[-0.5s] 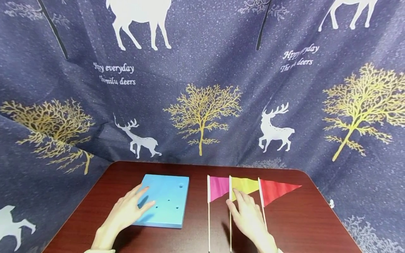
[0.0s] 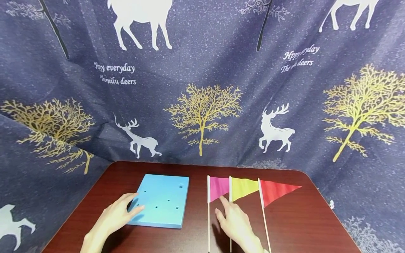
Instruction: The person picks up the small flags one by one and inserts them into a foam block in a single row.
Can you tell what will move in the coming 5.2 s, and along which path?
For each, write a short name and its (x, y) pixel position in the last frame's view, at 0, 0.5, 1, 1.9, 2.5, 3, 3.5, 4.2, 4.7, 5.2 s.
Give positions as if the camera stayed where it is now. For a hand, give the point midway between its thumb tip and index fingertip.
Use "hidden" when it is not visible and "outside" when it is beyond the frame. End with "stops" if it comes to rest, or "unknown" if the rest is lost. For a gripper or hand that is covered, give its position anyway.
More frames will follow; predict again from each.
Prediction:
pink pennant flag on a stick: (216, 188) (216, 188) (217, 188) (215, 186) (218, 179) (215, 160) (219, 145) (196, 145) (171, 144) (162, 148)
left hand: (140, 201) (138, 205) (135, 207) stops
right hand: (217, 204) (210, 213) (208, 219) (211, 217) (210, 214) (204, 202) (195, 190) (171, 182) (149, 181) (142, 185)

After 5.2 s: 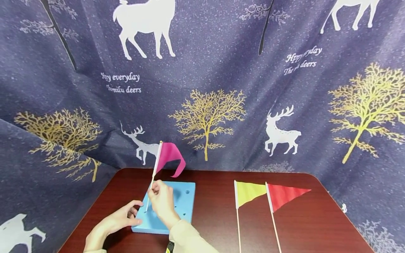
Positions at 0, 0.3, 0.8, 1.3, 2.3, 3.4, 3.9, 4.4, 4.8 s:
pink pennant flag on a stick: (167, 153) (167, 154) (171, 158) (174, 155) (151, 168) stops
right hand: (148, 191) (146, 190) (149, 192) (150, 190) (141, 200) (147, 202) (172, 209) (206, 210) (230, 213)

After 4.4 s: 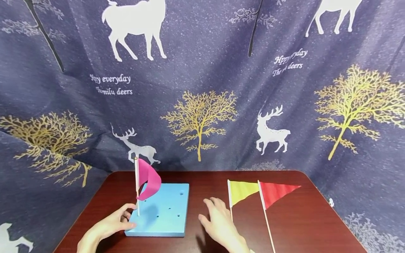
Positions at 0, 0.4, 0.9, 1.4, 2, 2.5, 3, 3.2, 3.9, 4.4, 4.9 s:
yellow pennant flag on a stick: (239, 191) (239, 191) (239, 192) (236, 190) (233, 186) (234, 175) (234, 165) (232, 162) (215, 159) (197, 159) (184, 164)
right hand: (201, 210) (224, 212) (233, 220) (232, 225) (231, 223) (227, 215) (217, 207) (213, 205) (193, 200) (178, 197) (166, 196)

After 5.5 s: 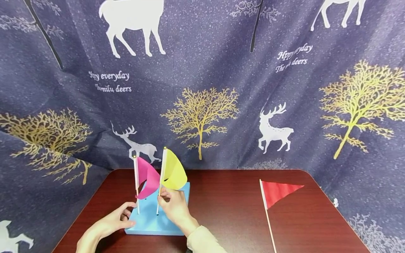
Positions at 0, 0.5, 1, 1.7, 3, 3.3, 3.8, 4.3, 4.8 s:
yellow pennant flag on a stick: (172, 169) (173, 171) (168, 176) (162, 178) (158, 169) stops
right hand: (156, 196) (158, 198) (155, 203) (154, 205) (154, 199) (163, 199) (191, 201) (224, 204) (258, 212)

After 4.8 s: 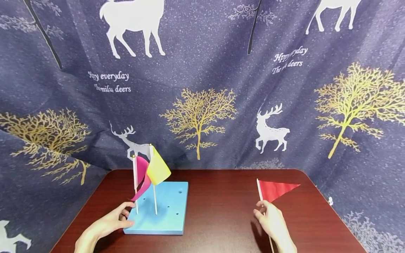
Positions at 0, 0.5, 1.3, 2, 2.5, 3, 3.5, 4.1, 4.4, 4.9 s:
red pennant flag on a stick: (271, 190) (271, 192) (266, 192) (263, 184) (263, 168) (257, 164) (243, 164) (219, 159) (211, 158) (203, 159)
right hand: (255, 211) (266, 225) (266, 232) (266, 228) (253, 214) (236, 210) (220, 205) (195, 195) (184, 193) (178, 196)

